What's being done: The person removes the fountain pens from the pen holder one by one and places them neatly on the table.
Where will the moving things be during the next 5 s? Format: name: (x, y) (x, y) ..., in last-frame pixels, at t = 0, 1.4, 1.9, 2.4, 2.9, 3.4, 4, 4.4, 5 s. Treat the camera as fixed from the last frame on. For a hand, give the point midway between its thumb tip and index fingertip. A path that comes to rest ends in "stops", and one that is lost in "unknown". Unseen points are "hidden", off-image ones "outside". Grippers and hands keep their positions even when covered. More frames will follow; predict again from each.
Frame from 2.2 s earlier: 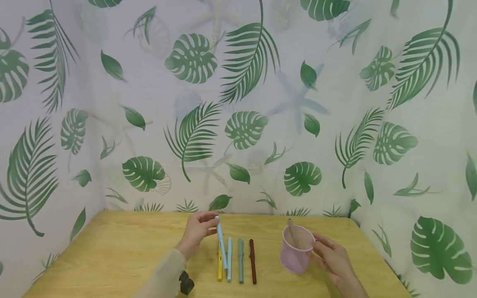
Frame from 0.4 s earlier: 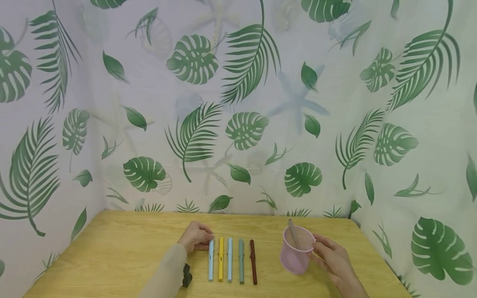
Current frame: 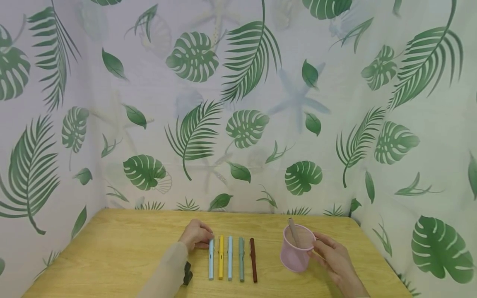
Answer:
left hand: (223, 227) (225, 230) (223, 229) (223, 221) (227, 215) (236, 207) (251, 210) (258, 210) (266, 208)

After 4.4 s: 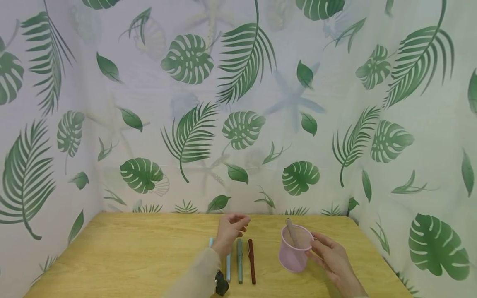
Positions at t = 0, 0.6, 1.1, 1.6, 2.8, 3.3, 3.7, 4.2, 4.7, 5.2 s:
pale pink fountain pen: (291, 234) (291, 234) (291, 234) (291, 234) (290, 235) (290, 235) (289, 235) (287, 233) (282, 227) (277, 226)
left hand: (255, 211) (263, 208) (274, 211) (283, 213) (292, 215) (292, 216) (291, 215) (287, 210) (281, 201) (268, 195)

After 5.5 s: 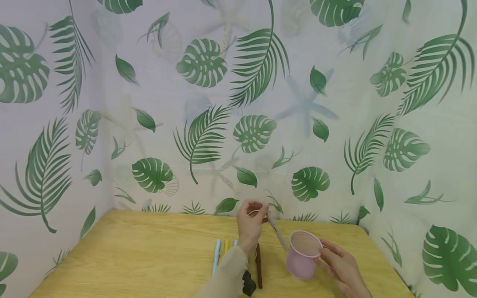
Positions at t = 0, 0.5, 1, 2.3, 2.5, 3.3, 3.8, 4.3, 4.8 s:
pale pink fountain pen: (277, 232) (259, 236) (250, 239) (238, 236) (235, 236) (227, 237) (220, 241) (216, 245) (212, 250)
left hand: (271, 200) (258, 203) (253, 204) (243, 203) (241, 203) (234, 209) (231, 214) (227, 218) (224, 224)

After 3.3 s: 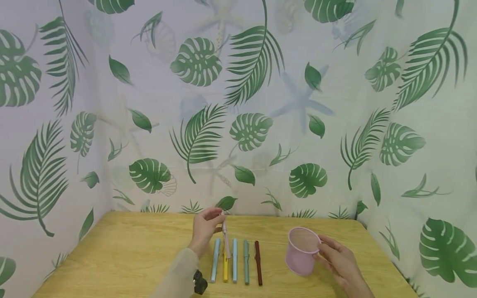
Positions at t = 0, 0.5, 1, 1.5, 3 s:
pale pink fountain pen: (226, 236) (219, 239) (215, 243) (211, 249) (209, 259)
left hand: (233, 207) (230, 212) (226, 217) (223, 223) (222, 234)

